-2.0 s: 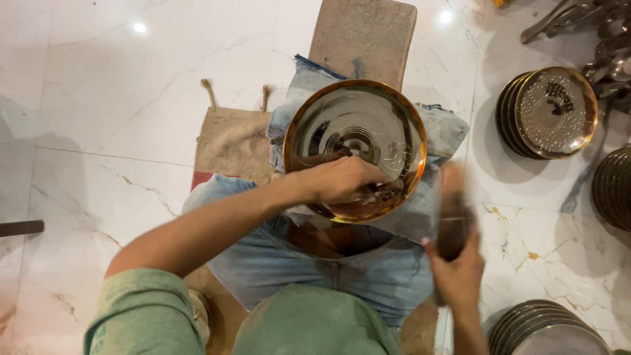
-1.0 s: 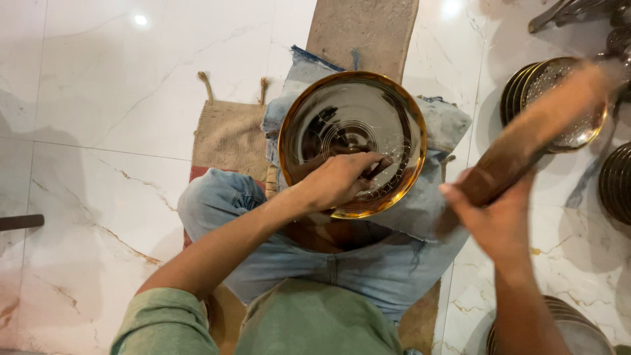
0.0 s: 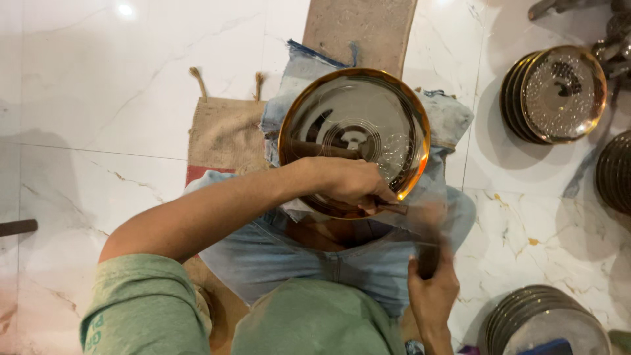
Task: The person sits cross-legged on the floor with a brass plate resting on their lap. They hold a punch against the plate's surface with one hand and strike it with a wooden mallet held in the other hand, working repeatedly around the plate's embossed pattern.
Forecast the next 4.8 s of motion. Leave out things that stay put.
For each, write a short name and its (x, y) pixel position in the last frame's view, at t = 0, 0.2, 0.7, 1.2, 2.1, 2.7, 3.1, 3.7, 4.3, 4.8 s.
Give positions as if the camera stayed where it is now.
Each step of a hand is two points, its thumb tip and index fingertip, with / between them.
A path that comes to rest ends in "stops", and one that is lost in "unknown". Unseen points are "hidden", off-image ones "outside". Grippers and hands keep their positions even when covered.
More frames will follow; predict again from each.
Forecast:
wooden mallet: (429, 247) (433, 226) (426, 144) (468, 180) (490, 169) (459, 173) (441, 229) (456, 185) (439, 163) (469, 198)
metal punch: (388, 206) (384, 193) (337, 166) (308, 189) (341, 161) (368, 166) (387, 197) (361, 161) (319, 174) (360, 169)
left hand: (370, 214)/(386, 210) (371, 206)/(390, 191) (343, 182)/(339, 164) (324, 182)/(311, 170) (351, 174)/(341, 149) (363, 186)/(376, 163) (367, 205)/(395, 195) (355, 180)/(368, 160) (336, 179)/(322, 171) (362, 185)/(357, 173)
right hand: (412, 257)/(448, 239) (422, 245)/(455, 220) (441, 170)/(404, 126) (417, 179)/(357, 139) (432, 184)/(469, 149) (439, 200)/(464, 159) (423, 242)/(453, 222) (445, 192)/(466, 146) (409, 164)/(360, 124) (445, 199)/(447, 147)

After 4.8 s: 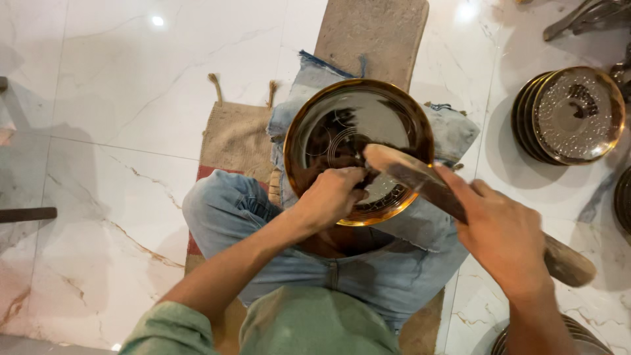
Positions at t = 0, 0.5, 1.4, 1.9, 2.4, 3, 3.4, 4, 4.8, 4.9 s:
wooden mallet: (473, 212) (436, 258) (469, 187) (431, 150) (473, 211) (510, 210) (455, 189) (443, 177) (453, 167) (485, 213)
metal punch: (365, 177) (388, 213) (344, 174) (336, 172) (366, 181) (374, 179) (366, 178) (325, 183) (356, 175) (366, 178)
left hand: (366, 193)/(361, 181) (371, 225)/(392, 213) (350, 187)/(347, 171) (344, 188)/(336, 167) (357, 198)/(377, 173) (368, 199)/(381, 169) (358, 194)/(374, 171) (340, 190)/(327, 183) (360, 190)/(362, 168) (367, 193)/(370, 176)
right hand: (449, 212)/(452, 160) (412, 270)/(447, 249) (439, 185)/(421, 128) (419, 176)/(421, 121) (444, 226)/(482, 190) (436, 217)/(471, 193) (442, 213)/(458, 162) (420, 174)/(369, 135) (454, 199)/(446, 146) (460, 211)/(463, 163)

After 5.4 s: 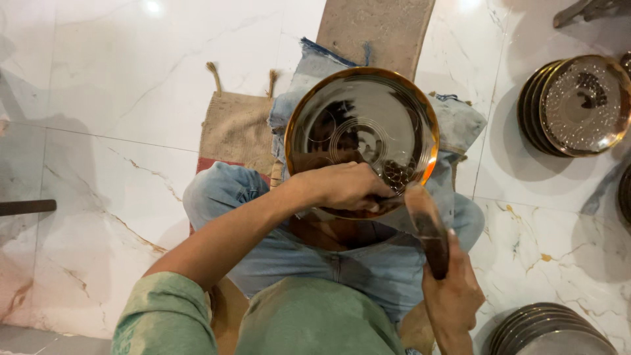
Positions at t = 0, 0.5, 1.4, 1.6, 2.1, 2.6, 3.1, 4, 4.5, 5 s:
wooden mallet: (432, 242) (479, 199) (491, 176) (497, 183) (459, 153) (440, 175) (444, 171) (430, 141) (461, 166) (418, 242)
metal punch: (389, 200) (363, 169) (350, 172) (357, 168) (343, 168) (294, 159) (293, 168) (304, 165) (330, 162) (373, 195)
left hand: (373, 211)/(386, 201) (366, 185)/(367, 166) (355, 182)/(355, 169) (361, 182)/(360, 161) (357, 182)/(346, 172) (313, 156)/(305, 149) (312, 175)/(295, 160) (322, 172)/(305, 159) (334, 174)/(332, 153) (360, 197)/(381, 183)
right hand: (426, 256)/(463, 235) (457, 203)/(474, 149) (455, 180)/(429, 123) (468, 187)/(441, 128) (445, 166)/(425, 104) (427, 195)/(449, 140) (417, 196)/(461, 163) (409, 147)/(371, 91) (424, 172)/(404, 111) (410, 264)/(437, 233)

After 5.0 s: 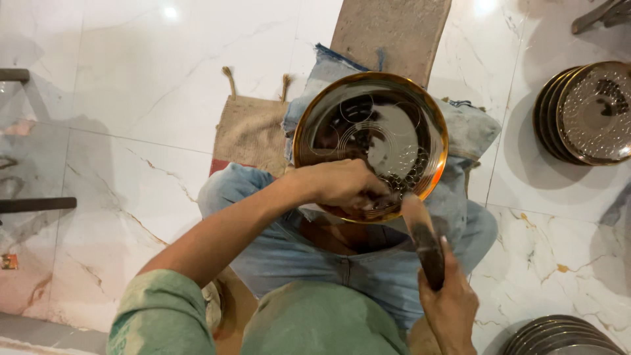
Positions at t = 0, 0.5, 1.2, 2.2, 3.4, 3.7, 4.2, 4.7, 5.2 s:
wooden mallet: (429, 248) (464, 159) (453, 159) (464, 156) (457, 166) (548, 182) (498, 177) (494, 227) (462, 281)
metal punch: (385, 200) (350, 162) (307, 188) (336, 176) (332, 165) (347, 171) (351, 176) (392, 180) (410, 196)
left hand: (371, 202)/(393, 188) (350, 179)/(350, 157) (330, 188)/(316, 188) (345, 185)/(339, 171) (355, 168)/(347, 153) (367, 179)/(353, 163) (366, 181)/(356, 165) (388, 195)/(401, 172) (391, 207)/(419, 193)
right hand: (420, 271)/(448, 240) (441, 179)/(466, 125) (409, 164)/(340, 127) (433, 170)/(380, 119) (424, 192)/(467, 159) (464, 196)/(526, 180) (451, 186)/(422, 122) (473, 226)/(498, 179) (422, 283)/(478, 269)

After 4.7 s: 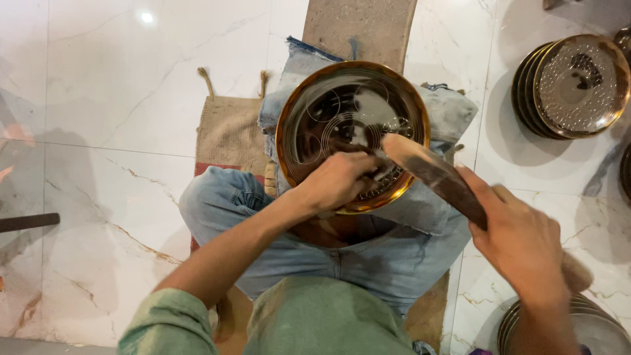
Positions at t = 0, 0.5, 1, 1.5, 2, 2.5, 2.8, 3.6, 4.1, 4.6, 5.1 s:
wooden mallet: (478, 207) (453, 263) (471, 239) (451, 177) (424, 124) (462, 159) (459, 216) (447, 201) (458, 172) (437, 139) (466, 183)
metal punch: (376, 169) (395, 184) (392, 188) (334, 143) (329, 159) (362, 157) (390, 181) (387, 167) (330, 153) (332, 155) (385, 162)
left hand: (373, 184)/(384, 160) (378, 196)/(404, 180) (376, 198)/(402, 186) (351, 160)/(340, 140) (347, 166)/(333, 151) (365, 175)/(368, 150) (372, 188)/(397, 171) (371, 181)/(395, 161) (349, 160)/(336, 149) (348, 160)/(339, 150) (372, 175)/(390, 152)
right hand: (458, 208)/(479, 160) (415, 268)/(467, 250) (423, 248)/(457, 223) (440, 204)/(460, 144) (427, 146)/(429, 71) (466, 196)/(451, 140) (440, 232)/(468, 199) (438, 221)/(472, 185) (450, 183)/(441, 123) (442, 148)/(386, 95) (455, 209)/(475, 165)

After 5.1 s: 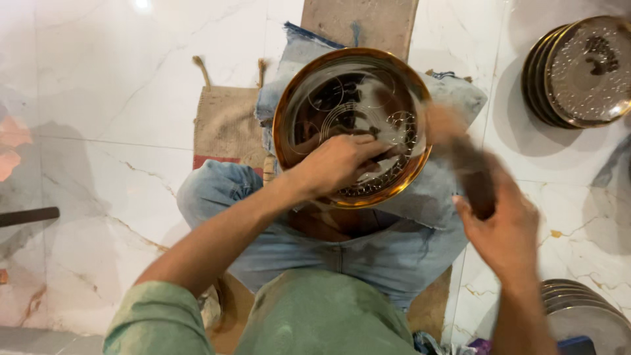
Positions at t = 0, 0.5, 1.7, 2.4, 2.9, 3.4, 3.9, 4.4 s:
wooden mallet: (471, 176) (471, 215) (476, 127) (495, 159) (510, 201) (486, 162) (483, 141) (444, 122)
metal punch: (387, 154) (397, 158) (326, 141) (383, 146) (392, 147) (365, 135) (334, 138) (345, 136)
left hand: (375, 168)/(393, 144) (376, 172)/(401, 156) (349, 147)/(335, 143) (376, 160)/(395, 138) (375, 164)/(400, 144) (362, 152)/(369, 127) (347, 147)/(338, 128) (354, 147)/(351, 126)
right hand: (460, 202)/(482, 157) (434, 228)/(489, 203) (446, 136)/(432, 77) (458, 192)/(488, 144) (454, 212)/(528, 191) (467, 158)/(474, 112) (470, 146)/(432, 92) (452, 153)/(428, 91)

